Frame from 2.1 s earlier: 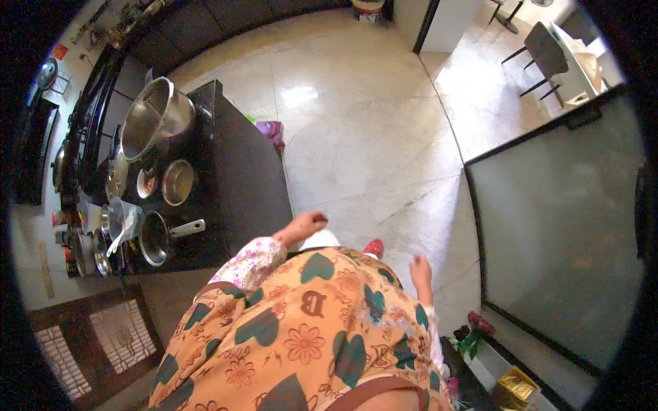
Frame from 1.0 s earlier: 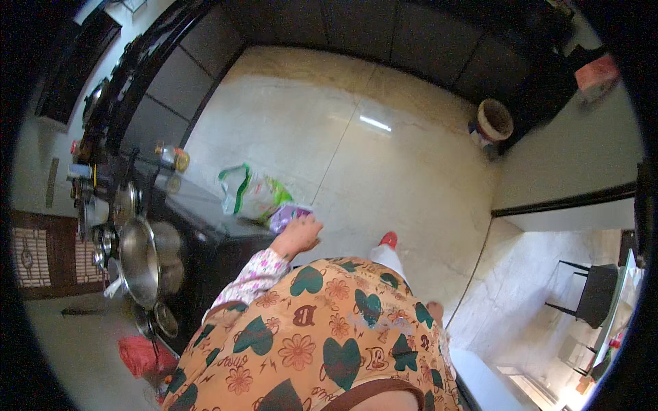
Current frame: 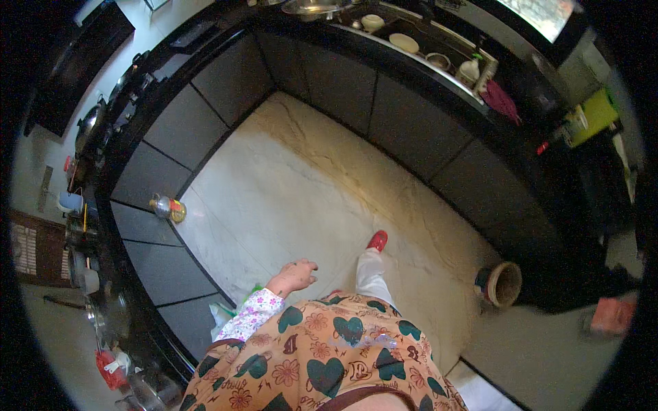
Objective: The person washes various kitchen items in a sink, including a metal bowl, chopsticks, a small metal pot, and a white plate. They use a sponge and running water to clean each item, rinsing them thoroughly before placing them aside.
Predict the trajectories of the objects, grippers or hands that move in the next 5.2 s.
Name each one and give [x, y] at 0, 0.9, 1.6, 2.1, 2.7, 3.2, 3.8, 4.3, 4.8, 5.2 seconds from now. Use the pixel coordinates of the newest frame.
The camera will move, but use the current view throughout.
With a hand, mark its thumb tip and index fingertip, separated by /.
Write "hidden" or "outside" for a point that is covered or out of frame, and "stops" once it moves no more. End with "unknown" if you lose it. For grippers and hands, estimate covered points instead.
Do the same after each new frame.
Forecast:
large steel basin: [317, 6] [317, 6] [253, 95] [253, 92] [388, 120] [406, 133] [400, 124] [398, 121] [394, 114] [364, 74]
left hand: [315, 279]/[315, 269] [296, 223]/[295, 217] [220, 136]/[223, 140] [220, 146]/[209, 136] [339, 125]/[337, 112] [356, 136]/[356, 122] [348, 130]/[347, 116] [346, 128]/[345, 114] [348, 119]/[347, 106] [332, 105]/[326, 111]
right hand: [414, 325]/[415, 327] [415, 221]/[414, 218] [446, 117]/[457, 101] [443, 86]/[452, 71] [449, 132]/[451, 118] [377, 164]/[373, 156] [393, 173]/[390, 170] [370, 159]/[367, 156] [355, 132]/[353, 129] [410, 127]/[410, 128]

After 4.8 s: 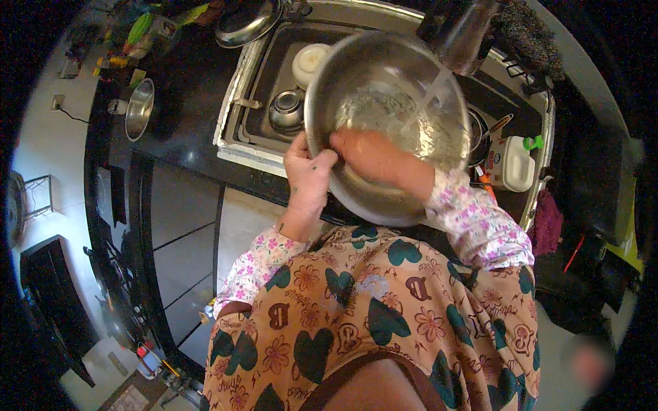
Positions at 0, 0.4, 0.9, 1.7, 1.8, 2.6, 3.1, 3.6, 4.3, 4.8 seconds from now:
large steel basin: [389, 127] [346, 87] [217, 93] [199, 113] stops
left hand: [333, 150]/[330, 133] [309, 145]/[301, 159] [190, 163]/[176, 154] [198, 176]/[214, 164] [218, 164]/[232, 157] [417, 133]/[417, 124] [406, 118]/[412, 122] [434, 133]/[435, 136] [405, 114]/[406, 122] [363, 125]/[358, 129]
right hand: [345, 151]/[343, 147] [409, 131]/[410, 131] [398, 116]/[399, 116] [404, 107]/[402, 114] [406, 106]/[403, 111] [366, 130]/[371, 133] [414, 115]/[423, 117] [414, 104]/[410, 112] [388, 144]/[390, 139] [448, 148]/[444, 138]

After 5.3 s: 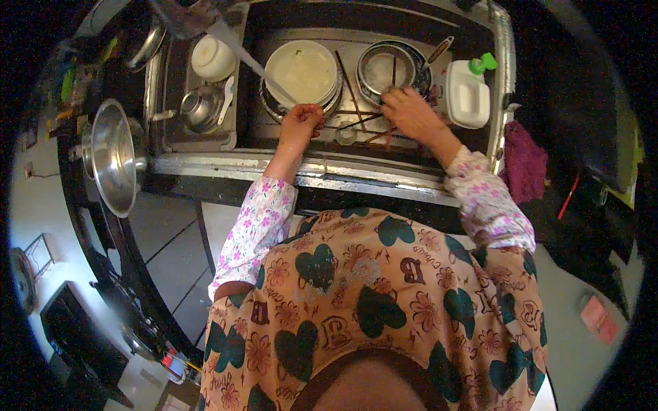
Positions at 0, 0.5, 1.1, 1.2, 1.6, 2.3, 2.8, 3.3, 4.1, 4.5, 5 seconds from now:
bunch of dark wooden chopsticks: [386, 118] [318, 120] [291, 118] [302, 117] [297, 124] [285, 119] [288, 123] [288, 126] [239, 138] [296, 99] [260, 118]
dark metal faucet spout: [190, 14] [190, 14] [190, 14] outside outside outside outside outside hidden hidden hidden
left hand: [321, 110]/[319, 110] [283, 99]/[307, 93] [263, 106]/[273, 102] [271, 103]/[281, 100] [265, 108]/[275, 105] [249, 106]/[261, 99] [253, 105]/[265, 101] [252, 110]/[264, 105] [190, 120]/[205, 111] [300, 82]/[291, 76] [211, 84]/[233, 102]
right hand: [392, 115]/[390, 110] [342, 125]/[348, 119] [285, 33]/outside [208, 16]/outside outside [376, 117]/[378, 113] [396, 133]/[399, 132] [393, 156]/[389, 150] [409, 146]/[410, 141] [319, 114]/[321, 99] [416, 87]/[421, 79]

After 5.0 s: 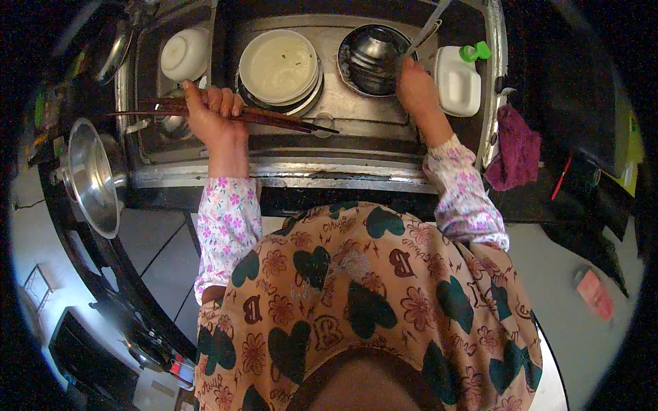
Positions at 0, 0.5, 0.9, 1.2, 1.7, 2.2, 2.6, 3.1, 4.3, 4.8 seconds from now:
bunch of dark wooden chopsticks: [236, 114] [290, 85] [247, 97] [242, 109] [241, 116] [241, 112] [236, 119] [262, 104] [257, 65] [393, 59]
small steel bowl: [374, 58] [364, 49] stops
white dish soap jug with green pump: [456, 80] [456, 80] [456, 80] [440, 47] [447, 29] stops
left hand: [185, 83]/[208, 99] [300, 58]/[313, 69] [231, 62]/[249, 70] [231, 74]/[237, 95] [222, 80]/[231, 101] [219, 78]/[229, 100] [202, 93]/[217, 115] [235, 77]/[264, 86] [258, 50]/[232, 26] [332, 22]/[342, 29]
right hand: [400, 75]/[405, 67] [359, 52]/[356, 40] [423, 116]/[427, 112] [427, 93]/[430, 86] [422, 109]/[424, 110] [416, 106]/[422, 106] [410, 104]/[413, 109] [368, 111]/[364, 92] [257, 83]/[259, 63] [383, 19]/[383, 34]

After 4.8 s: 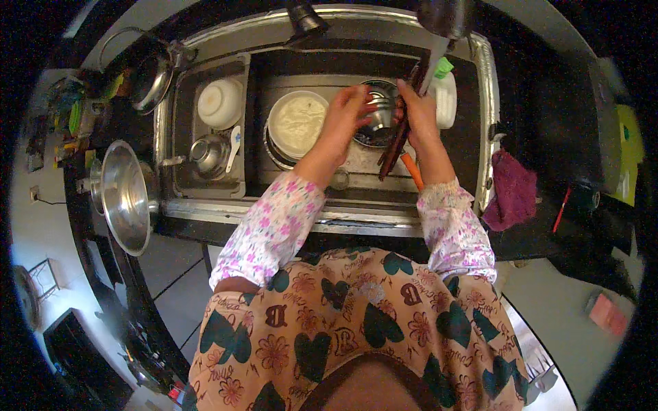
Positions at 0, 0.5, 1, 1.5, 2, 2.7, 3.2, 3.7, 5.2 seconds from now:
bunch of dark wooden chopsticks: [405, 118] [401, 110] [415, 114] [397, 119] [368, 96] [413, 122] [444, 118] [378, 126] [386, 123]
left hand: [357, 85]/[364, 89] [397, 85]/[425, 87] [398, 89]/[424, 89] [394, 95]/[420, 96] [288, 121]/[282, 112] [328, 137]/[311, 128] [322, 136]/[294, 123] [388, 132]/[382, 118] [389, 88]/[396, 100]
right hand: [399, 82]/[398, 94] [381, 101]/[407, 79] [387, 96]/[413, 77] [367, 100]/[398, 79] [345, 76]/[361, 68] [414, 97]/[409, 109] [447, 87]/[446, 95] [389, 98]/[386, 107] [432, 61]/[438, 58]

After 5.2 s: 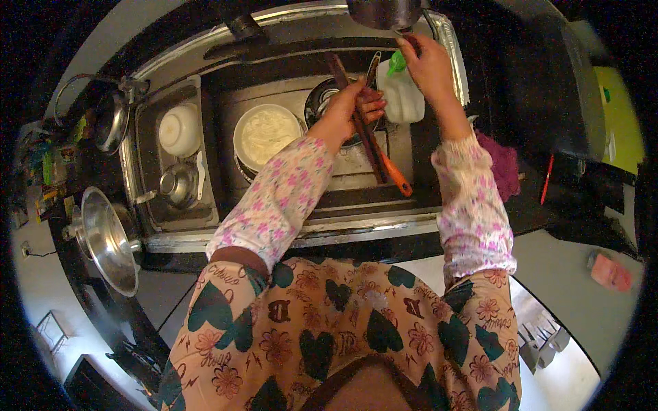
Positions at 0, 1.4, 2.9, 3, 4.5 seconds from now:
bunch of dark wooden chopsticks: [358, 118] [377, 138] [376, 151] stops
white dish soap jug with green pump: [401, 90] [400, 151] [404, 167] stops
left hand: [358, 82]/[366, 93] [378, 104]/[388, 114] [381, 118]/[385, 123] [381, 119]/[385, 124] [384, 119]/[392, 128]
right hand: [399, 48]/[406, 45] [408, 93]/[395, 106] [402, 110]/[396, 103] [401, 109]/[396, 103] [411, 105]/[406, 113]

